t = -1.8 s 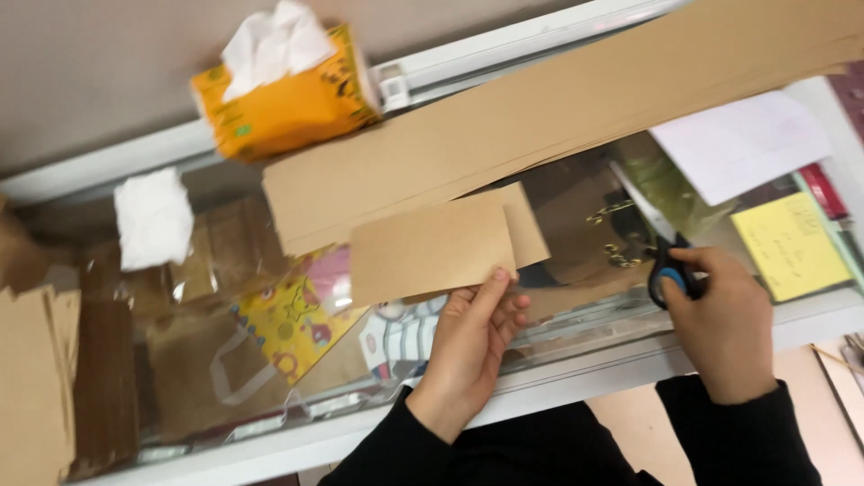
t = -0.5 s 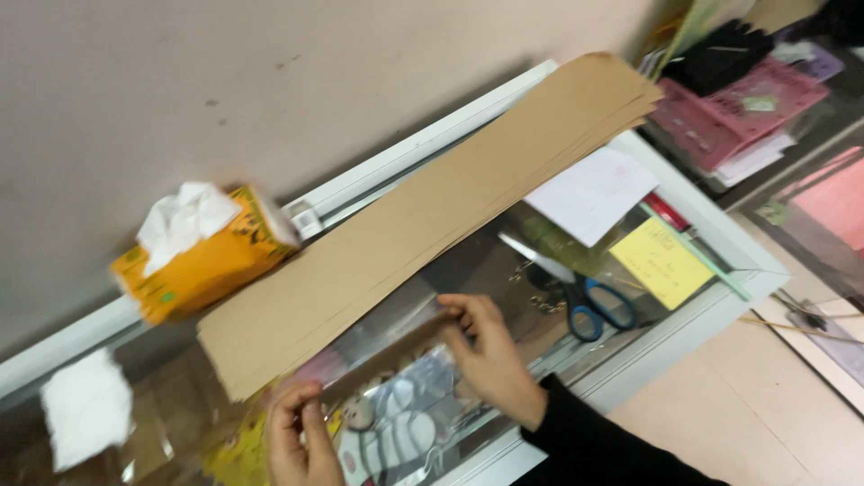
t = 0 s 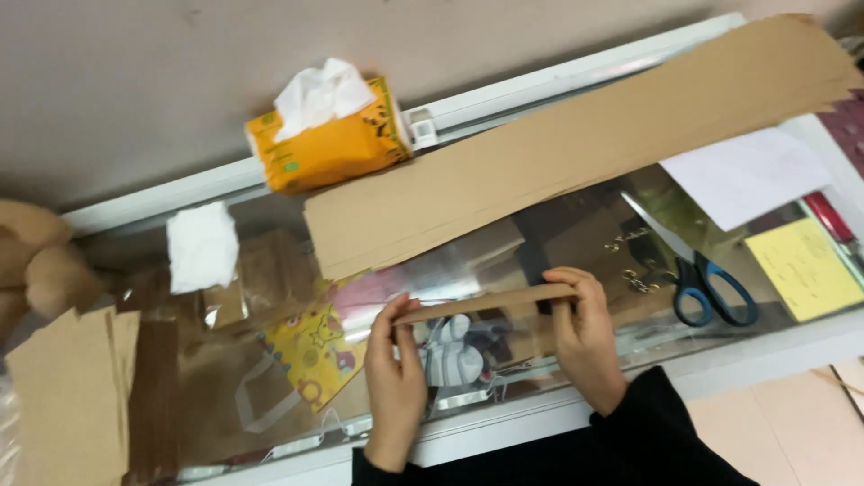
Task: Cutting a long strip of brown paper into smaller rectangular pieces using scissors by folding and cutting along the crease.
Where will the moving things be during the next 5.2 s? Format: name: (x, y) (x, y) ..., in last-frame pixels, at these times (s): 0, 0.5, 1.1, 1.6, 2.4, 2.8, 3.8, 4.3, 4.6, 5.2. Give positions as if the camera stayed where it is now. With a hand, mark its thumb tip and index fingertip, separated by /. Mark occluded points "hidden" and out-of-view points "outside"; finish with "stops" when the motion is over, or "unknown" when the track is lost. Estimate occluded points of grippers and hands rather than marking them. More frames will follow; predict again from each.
pair of small brown paper rectangles: (483, 302) (253, 295) (55, 404) (93, 369) stops
long brown paper strip: (581, 142) (581, 142) (581, 142) (581, 142) (552, 147) (292, 281) (381, 256) stops
left hand: (401, 324)/(404, 297) (190, 393)/(194, 382) outside (343, 244)/(312, 242) (239, 288)/(249, 288) (88, 228)/(67, 204) (517, 223)/(500, 193) (512, 224)/(506, 194) stops
right hand: (561, 293)/(548, 277) (550, 284)/(551, 269) (545, 278)/(543, 269) (533, 294)/(528, 289) (536, 299)/(526, 295) (539, 297)/(527, 294) (530, 225)/(530, 205) stops

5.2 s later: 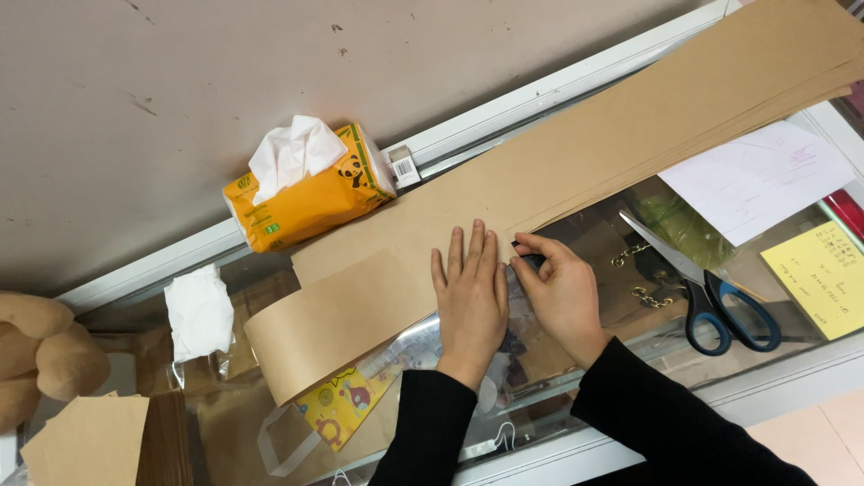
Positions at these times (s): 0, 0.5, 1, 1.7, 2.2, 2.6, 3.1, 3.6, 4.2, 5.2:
long brown paper strip: (371, 305) (372, 302) (434, 410) (430, 415) (429, 413) (428, 411) (427, 411) (428, 410) (443, 397) (367, 395)
left hand: (503, 265)/(492, 233) (503, 265)/(492, 233) (461, 382)/(437, 339) (452, 399)/(437, 355) (453, 393)/(443, 351) (452, 390)/(445, 350) (450, 387)/(446, 351) (453, 384)/(444, 350) (434, 419)/(414, 364) (280, 398)/(232, 390)
right hand: (516, 265)/(517, 238) (516, 259)/(513, 238) (582, 369)/(580, 364) (582, 391)/(569, 354) (581, 391)/(568, 358) (581, 393)/(569, 358) (583, 395)/(563, 350) (584, 399)/(564, 349) (580, 405)/(565, 348) (595, 401)/(560, 349)

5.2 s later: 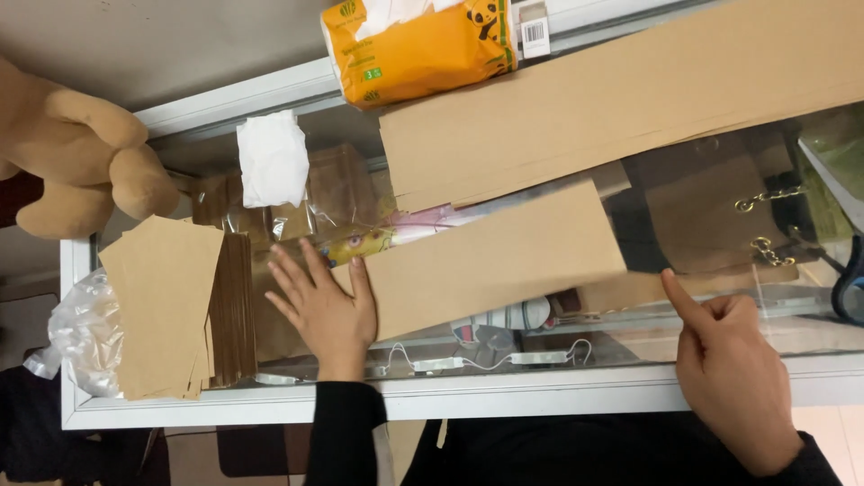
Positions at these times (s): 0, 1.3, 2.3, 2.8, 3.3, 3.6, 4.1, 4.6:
blue and black scissors: (851, 236) (851, 236) (851, 236) (856, 236) (812, 288) (624, 354) (591, 311) (585, 294)
long brown paper strip: (466, 267) (526, 303) (502, 225) (535, 196) (533, 192) (532, 188) (537, 195) (539, 198)
left hand: (356, 256)/(304, 238) (388, 337)/(391, 343) (488, 286)/(481, 300) (487, 262)/(489, 275) (481, 254)/(489, 271) (478, 252)/(489, 269) (481, 261)/(494, 278) (482, 266)/(498, 279)
right hand: (694, 333)/(666, 273) (699, 305)/(699, 276) (815, 180)/(847, 98) (845, 274)/(860, 251) (827, 335)/(809, 317) (655, 436)/(615, 370) (624, 348)/(581, 320) (606, 326)/(574, 324)

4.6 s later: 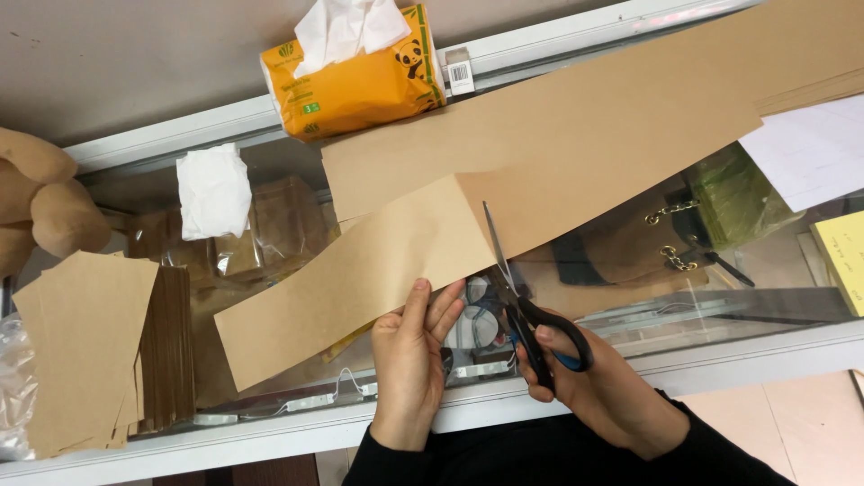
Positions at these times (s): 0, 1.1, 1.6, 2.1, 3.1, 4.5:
blue and black scissors: (518, 302) (511, 301) (511, 274) (511, 269) (671, 215) (671, 215)
long brown paper strip: (477, 219) (474, 219) (488, 221) (491, 222) (607, 164) (607, 164)
short brown paper strip: hidden hidden hidden hidden (629, 333) (451, 332)
left hand: (422, 281)/(438, 292) (418, 281)/(432, 294) (431, 286)/(449, 302) (433, 289)/(444, 312) (446, 330)/(474, 306) (399, 304)/(394, 275)
right hand: (534, 328)/(510, 331) (527, 342)/(506, 315) (525, 319)/(505, 303) (520, 311)/(496, 285) (710, 292)/(707, 265) (518, 434)/(504, 411)

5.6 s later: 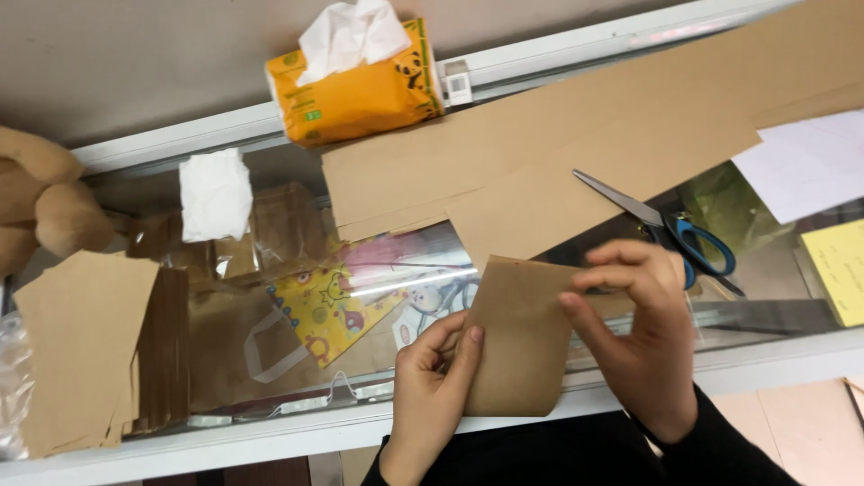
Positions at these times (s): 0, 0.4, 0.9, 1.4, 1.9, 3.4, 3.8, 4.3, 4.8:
short brown paper strip: (520, 337) (530, 342) (536, 346) (533, 348) (512, 337) (448, 314) (442, 322) (447, 326) (462, 299)
left hand: (477, 333)/(485, 314) (483, 338)/(492, 320) (491, 340)/(498, 323) (495, 341)/(502, 323) (454, 339)/(457, 334) (433, 311)/(371, 280) (419, 347)/(375, 290) (388, 366)/(374, 313) (434, 422)/(379, 325)
right hand: (561, 297)/(578, 288) (609, 242)/(628, 201) (548, 288)/(550, 272) (555, 289)/(552, 280) (565, 276)/(569, 274) (514, 288)/(517, 290) (515, 289)/(516, 289) (517, 287)/(521, 286) (517, 276)/(523, 270)

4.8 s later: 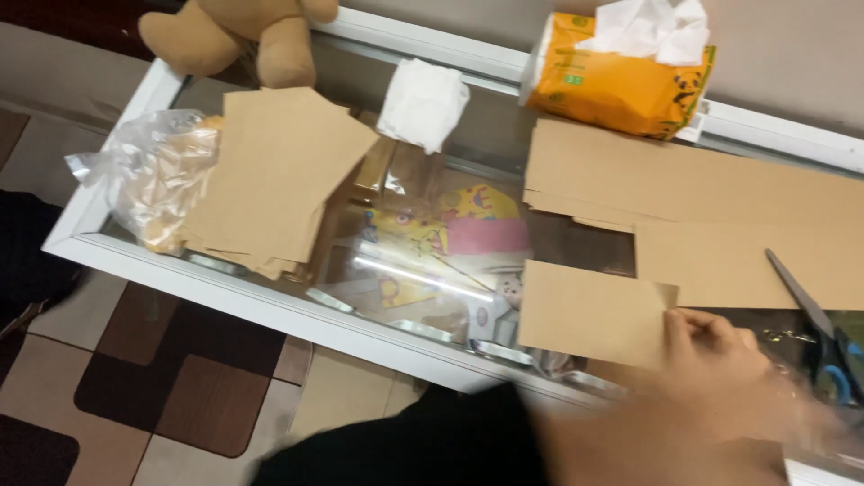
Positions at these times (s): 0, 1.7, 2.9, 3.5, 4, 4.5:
blue and black scissors: (819, 324) (819, 324) (819, 324) (819, 324) (820, 337) (772, 379)
short brown paper strip: (597, 315) (595, 301) (609, 316) (559, 267) (569, 267) (581, 248)
left hand: (562, 412)/(556, 298) outside (541, 319)/(548, 285) (536, 285)/(537, 293) (539, 281)/(538, 289) (559, 277)/(547, 289)
right hand: (677, 319)/(680, 317) (675, 310)/(673, 308) (719, 304)/(709, 287) (739, 325)/(729, 309) (827, 384)/(843, 361) (748, 431)/(732, 389)

